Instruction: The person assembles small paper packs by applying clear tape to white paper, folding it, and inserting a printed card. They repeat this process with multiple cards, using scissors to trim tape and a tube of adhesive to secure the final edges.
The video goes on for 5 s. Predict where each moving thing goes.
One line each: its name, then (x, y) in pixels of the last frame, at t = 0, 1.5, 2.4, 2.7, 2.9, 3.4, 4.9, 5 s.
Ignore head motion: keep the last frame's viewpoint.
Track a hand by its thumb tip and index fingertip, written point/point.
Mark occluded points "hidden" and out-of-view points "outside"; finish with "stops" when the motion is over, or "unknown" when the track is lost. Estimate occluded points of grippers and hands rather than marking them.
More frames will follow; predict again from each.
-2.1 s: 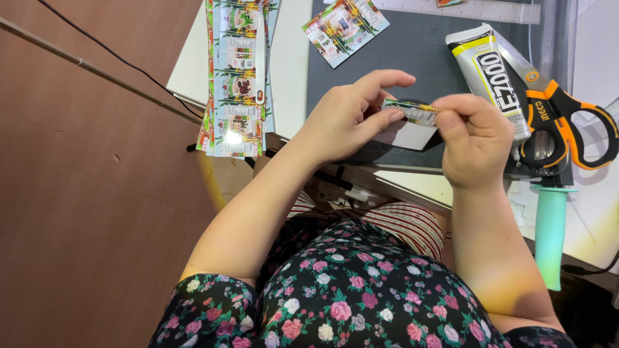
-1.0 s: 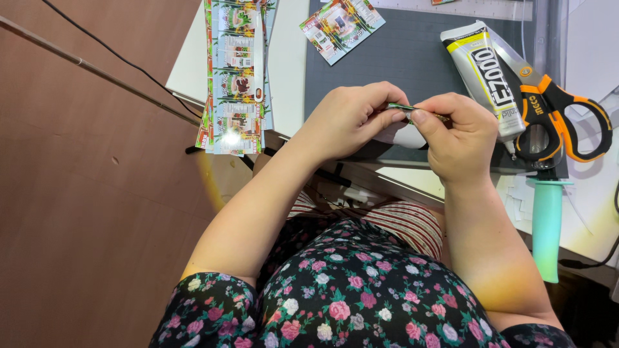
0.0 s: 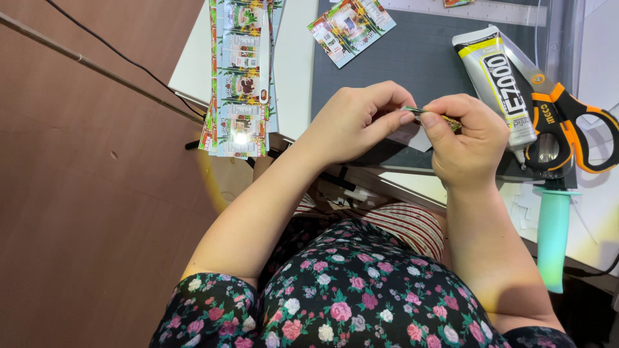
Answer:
small printed paper wrapper with white back: (424, 120) (417, 128) (402, 124) (397, 112) (406, 113) (403, 105) (391, 105) (398, 107)
left hand: (411, 114)/(411, 110) (411, 131)/(419, 79) (417, 75)/(440, 34) (418, 81)/(430, 59) (409, 96)/(396, 92) (399, 109)/(395, 95) (364, 81)/(372, 43) (361, 79)/(374, 42)
right hand: (426, 106)/(429, 109) (426, 126)/(423, 127) (436, 140)/(433, 146) (415, 129)/(412, 110) (414, 128)/(414, 117) (417, 116)/(412, 89) (402, 120)/(410, 107) (426, 109)/(425, 109)

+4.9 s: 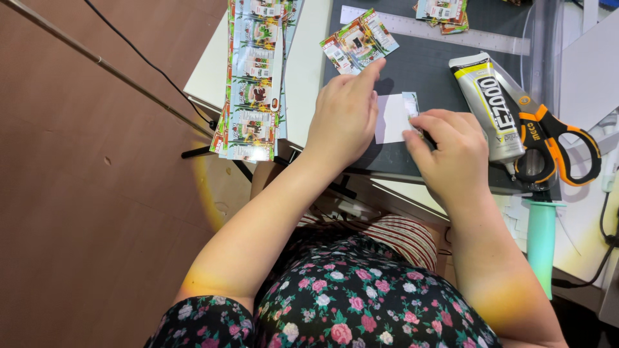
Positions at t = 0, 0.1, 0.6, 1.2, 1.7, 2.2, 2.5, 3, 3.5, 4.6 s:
small printed paper wrapper with white back: (395, 118) (401, 121) (431, 105) (434, 138) (430, 141) (424, 145) (423, 146) (422, 146) (420, 147) (425, 145)
left hand: (371, 95)/(379, 62) (368, 94)/(381, 62) (440, 134)/(431, 105) (410, 151)/(430, 118) (429, 149)/(430, 123) (419, 148)/(424, 139) (419, 149)/(423, 140) (420, 153)/(422, 142) (422, 154)/(422, 142) (424, 147)/(424, 144)
right hand: (404, 133)/(412, 121) (427, 123)/(425, 123) (434, 130)/(436, 124) (435, 148)/(457, 117) (435, 146)/(453, 128) (435, 143)/(444, 138) (436, 143)/(443, 139) (436, 141)/(441, 140) (434, 143)/(441, 141) (429, 145)/(436, 150)

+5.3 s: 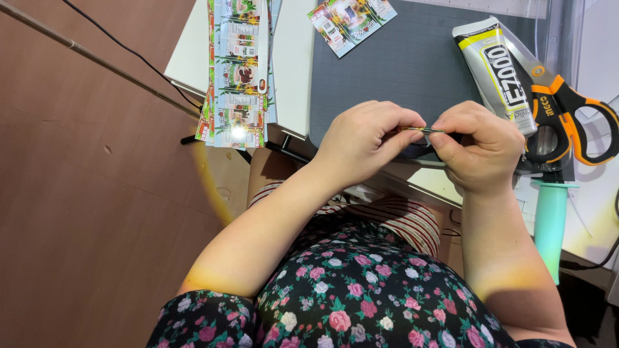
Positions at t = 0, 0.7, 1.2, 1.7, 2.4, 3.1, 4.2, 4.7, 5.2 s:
small printed paper wrapper with white back: (423, 130) (423, 130) (425, 129) (422, 132) (418, 133) (421, 132) (421, 134) (422, 135) (420, 146)
left hand: (418, 133)/(421, 129) (419, 133)/(422, 128) (413, 131)/(424, 111) (418, 135)/(427, 119) (420, 139)/(427, 118) (416, 135)/(428, 113) (413, 137)/(426, 111) (413, 135)/(428, 107) (411, 133)/(426, 96)
right hand: (429, 127)/(436, 129) (434, 130)/(438, 128) (438, 131)/(448, 109) (431, 129)/(438, 127) (426, 131)/(431, 128) (426, 129)/(434, 131) (423, 129)/(431, 127) (427, 129)/(430, 134) (421, 131)/(423, 136)

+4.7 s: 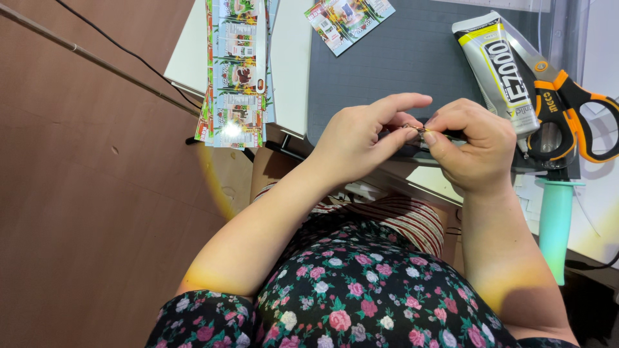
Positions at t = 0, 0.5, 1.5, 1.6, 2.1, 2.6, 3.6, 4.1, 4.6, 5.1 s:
small printed paper wrapper with white back: (422, 131) (420, 143) (415, 148) (415, 150) (416, 144) (400, 124) (407, 101) (405, 91) (410, 99) (415, 102)
left hand: (412, 132)/(428, 103) (411, 130)/(426, 92) (408, 132)/(415, 62) (412, 135)/(416, 63) (406, 125)/(401, 75) (393, 85)/(403, 33) (399, 119)/(400, 94) (397, 122)/(403, 93) (395, 124)/(404, 92) (393, 127)/(406, 97)
right hand: (427, 126)/(430, 131) (421, 127)/(424, 133) (416, 128)/(419, 131) (415, 128)/(418, 135) (429, 131)/(429, 137) (445, 127)/(439, 117) (423, 114)/(416, 87) (418, 108)/(412, 66) (443, 130)/(428, 103) (424, 129)/(442, 99)

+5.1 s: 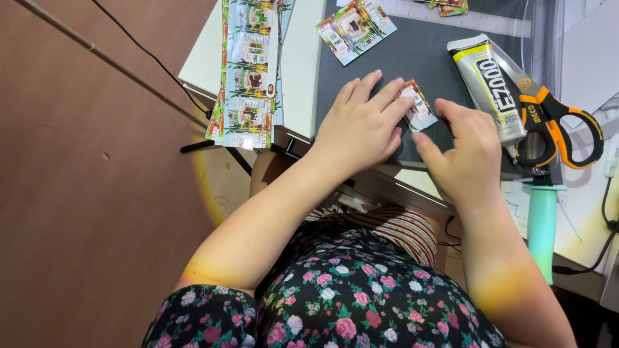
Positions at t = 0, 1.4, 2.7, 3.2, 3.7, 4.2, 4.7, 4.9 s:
small printed paper wrapper with white back: (416, 106) (402, 119) (399, 119) (400, 101) stops
roll of white tape: hidden hidden hidden hidden hidden (487, 147) (508, 138) (529, 128)
left hand: (395, 130)/(408, 102) (392, 106)/(399, 69) (390, 111)/(414, 78) unknown
right hand: (424, 132)/(441, 105) (404, 142)/(413, 120) (405, 137)/(406, 125) (398, 142)/(403, 106) (403, 143)/(413, 105) (441, 198)/(436, 123) (442, 156)/(451, 140) (450, 132)/(472, 132)

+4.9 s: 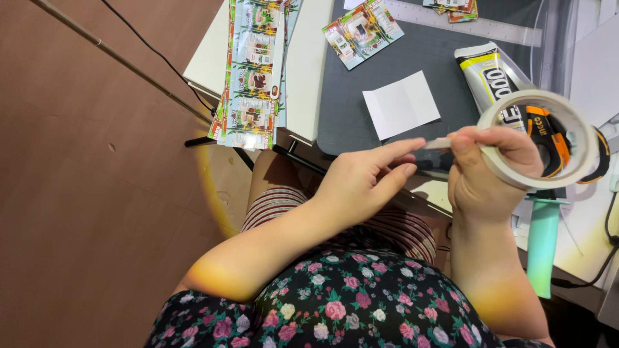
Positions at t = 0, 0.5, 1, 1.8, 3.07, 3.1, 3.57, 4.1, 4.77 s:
small printed paper wrapper with white back: (400, 104) (400, 104) (395, 101) (392, 101) (388, 98) (388, 98) (395, 99) (400, 114) (400, 114)
roll of white tape: (535, 139) (508, 114) (489, 111) (487, 111) (485, 97) (484, 97) (484, 96) (466, 86) (386, 92)
left hand: (410, 169)/(419, 146) (379, 130)/(386, 87) (376, 136)/(394, 117) (377, 143)/(391, 130) (378, 141)/(388, 130) (379, 140)/(388, 130) (407, 163)/(428, 120) (379, 170)/(393, 136) (375, 167)/(383, 150)
right hand: (454, 140)/(476, 141) (430, 113)/(453, 107) (415, 117)/(431, 108) (414, 116)/(428, 108) (417, 113)/(424, 106) (417, 113)/(424, 106) (421, 113)/(423, 107) (415, 116)/(416, 101) (568, 148)/(576, 116)

